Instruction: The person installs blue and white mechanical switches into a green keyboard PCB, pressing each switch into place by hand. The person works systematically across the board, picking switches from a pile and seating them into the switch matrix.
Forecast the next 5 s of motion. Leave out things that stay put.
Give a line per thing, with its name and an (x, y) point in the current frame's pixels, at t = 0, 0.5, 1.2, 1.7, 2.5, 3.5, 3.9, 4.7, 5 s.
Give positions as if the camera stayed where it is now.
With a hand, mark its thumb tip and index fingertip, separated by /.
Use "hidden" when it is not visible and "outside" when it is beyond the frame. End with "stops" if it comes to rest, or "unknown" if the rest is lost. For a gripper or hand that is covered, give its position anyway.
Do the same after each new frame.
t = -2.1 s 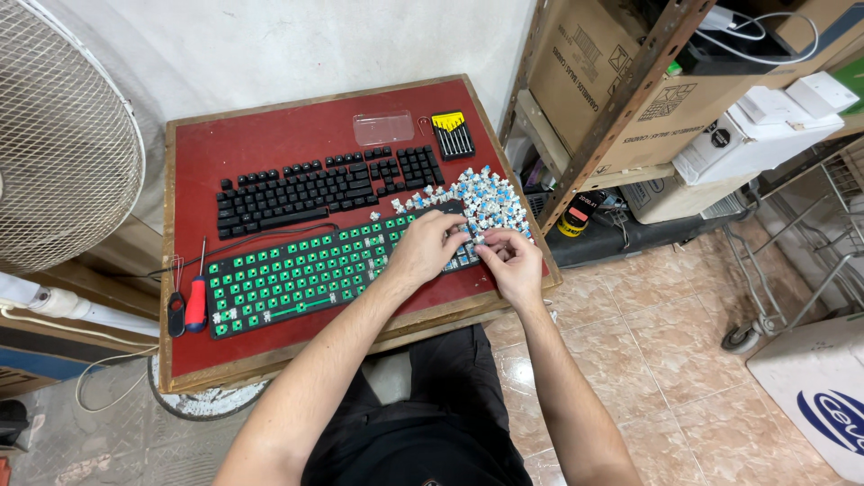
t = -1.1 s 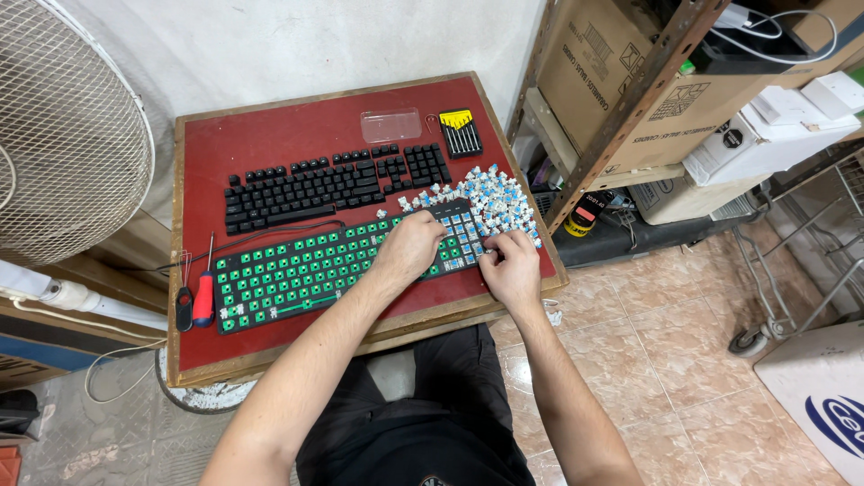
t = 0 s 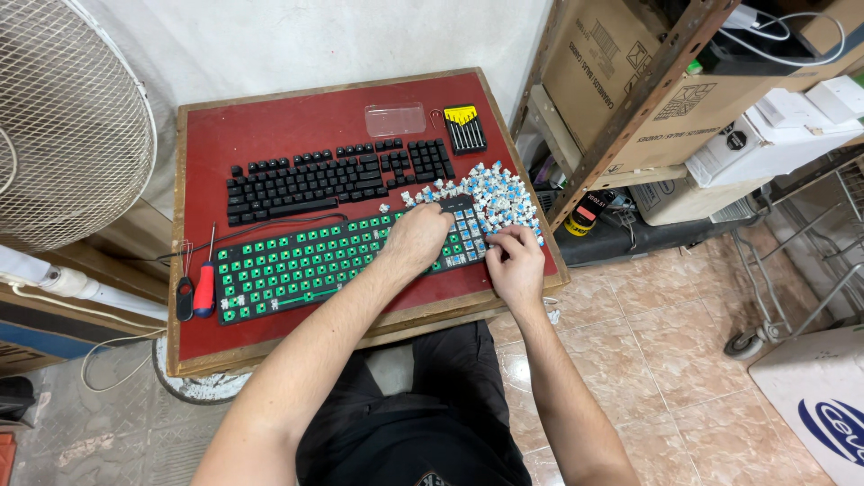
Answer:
blue and white switch: hidden (493, 234) (487, 233) (448, 228) hidden hidden hidden hidden hidden
right hand: (499, 246)/(488, 240) (493, 239)/(492, 229) (491, 235)/(489, 224) (456, 237)/(449, 229) (457, 232)/(449, 232) (462, 240)/(458, 233) (457, 242)/(455, 239) (494, 194)/(486, 178) (483, 194)/(478, 183)

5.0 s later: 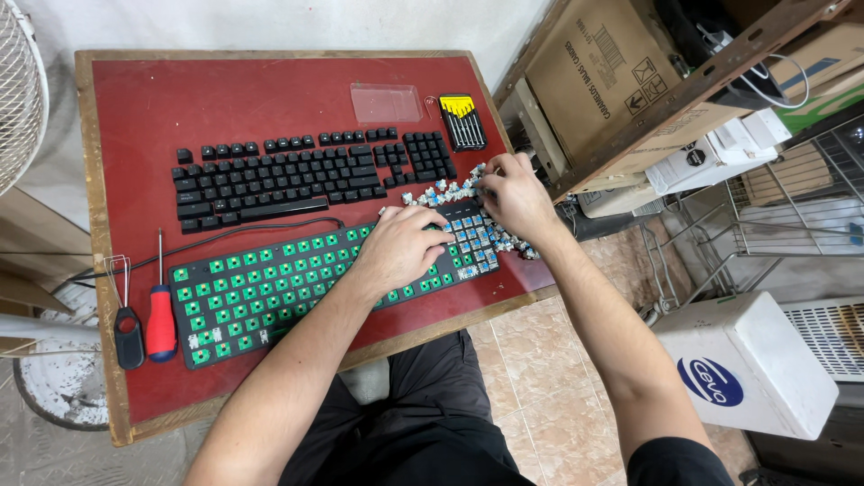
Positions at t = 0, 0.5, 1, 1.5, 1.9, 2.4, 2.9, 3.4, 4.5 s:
blue and white switch: (481, 184) (459, 242) hidden hidden hidden hidden hidden hidden hidden
blue and white switch: hidden hidden hidden hidden (538, 248) (541, 254) (480, 255) (473, 255) (474, 252)
right hand: (487, 198)/(484, 186) (465, 253)/(458, 246) (457, 251)/(458, 247) (456, 250)/(457, 245) (537, 236)/(535, 228) (539, 259)/(544, 250) (483, 261)/(475, 248) (474, 259)/(471, 251) (476, 252)/(475, 246)

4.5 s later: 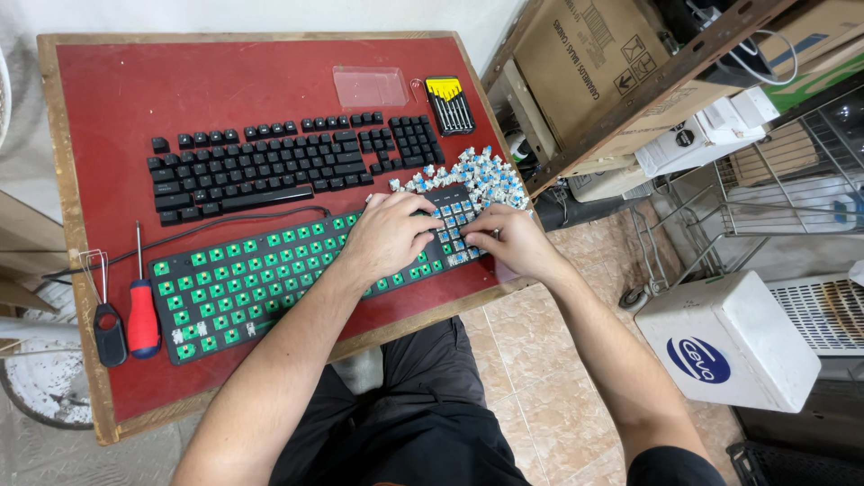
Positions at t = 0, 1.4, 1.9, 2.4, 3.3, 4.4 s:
blue and white switch: (463, 239) (449, 248) (448, 249) hidden hidden hidden
left hand: (430, 236)/(438, 226) (431, 238)/(437, 228) (430, 238)/(437, 229) (431, 239)/(437, 229) (430, 237)/(437, 228) (416, 191)/(424, 185)
right hand: (465, 239)/(464, 233) (451, 249)/(449, 243) (454, 251)/(448, 245) (450, 251)/(454, 248) (451, 250)/(456, 239) (453, 227)/(446, 223)

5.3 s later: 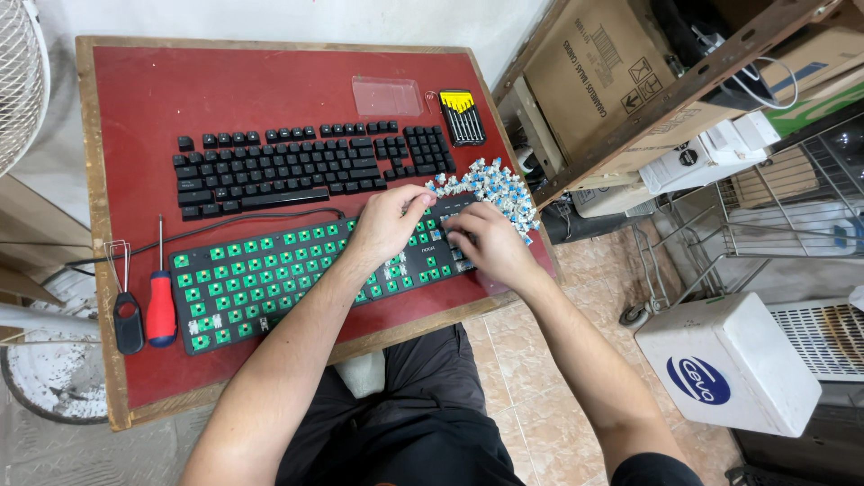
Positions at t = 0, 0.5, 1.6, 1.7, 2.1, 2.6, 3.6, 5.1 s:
blue and white switch: hidden (524, 243) (423, 238) stops
blue and white switch: hidden hidden hidden hidden hidden (536, 224) (413, 241) (414, 241)
right hand: (451, 234)/(448, 229) (526, 247)/(525, 236) (430, 239)/(432, 236) (429, 239)/(431, 236) (500, 217)/(494, 205) (535, 229)/(541, 217) (413, 241)/(415, 236) (556, 207)/(550, 197)

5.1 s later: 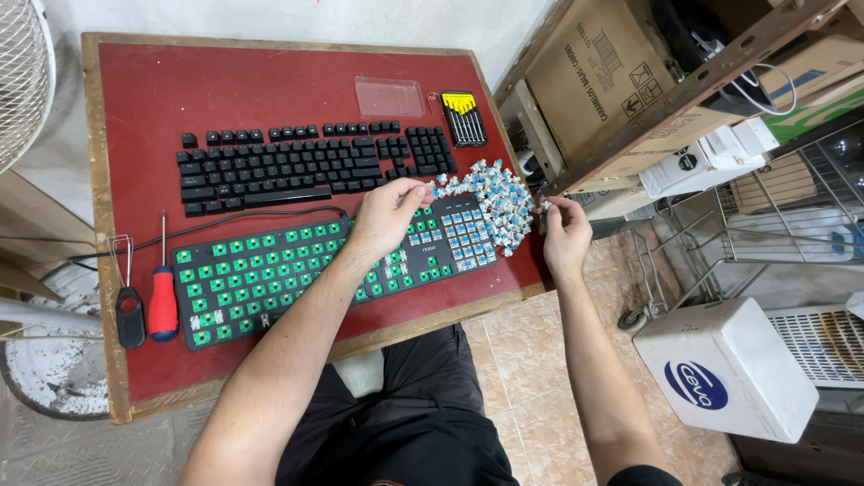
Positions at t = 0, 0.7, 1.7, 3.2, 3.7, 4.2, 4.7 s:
blue and white switch: (544, 205) (430, 222) stops
blue and white switch: hidden hidden (543, 204) (418, 227) stops
right hand: (555, 208)/(550, 198) (440, 222)/(433, 219) (550, 194)/(549, 184) (417, 227)/(416, 224) (429, 229)/(427, 232) (544, 177)/(541, 165) (526, 193)/(519, 182)

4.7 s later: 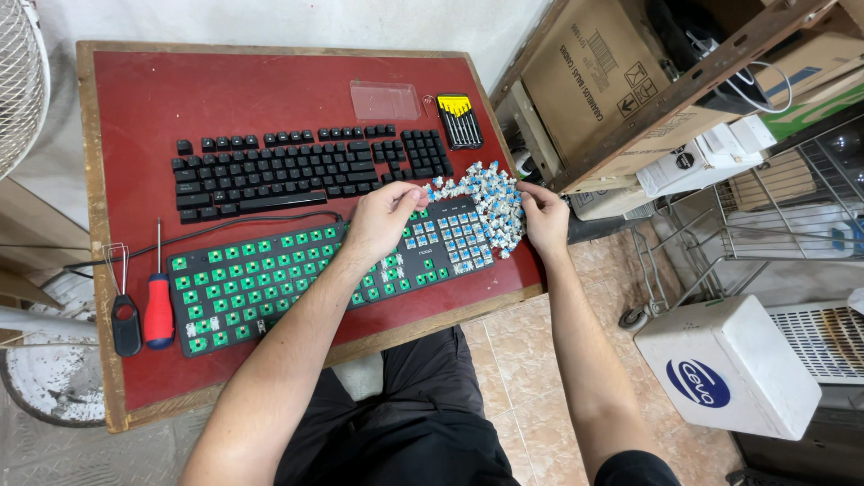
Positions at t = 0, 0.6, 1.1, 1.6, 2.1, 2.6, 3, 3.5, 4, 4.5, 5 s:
blue and white switch: (520, 193) (529, 189) (482, 194) (406, 232) stops
blue and white switch: hidden hidden hidden hidden hidden hidden hidden (525, 197) (517, 189) (426, 208) (424, 212)
right hand: (524, 195)/(517, 183) (539, 189)/(534, 180) (480, 199)/(479, 184) (401, 230)/(406, 227) (404, 228)/(408, 226) (417, 240)/(411, 236) (459, 210)/(448, 195) (532, 195)/(527, 185) (524, 192)/(524, 179) (432, 208)/(423, 199) (432, 212)/(424, 213)

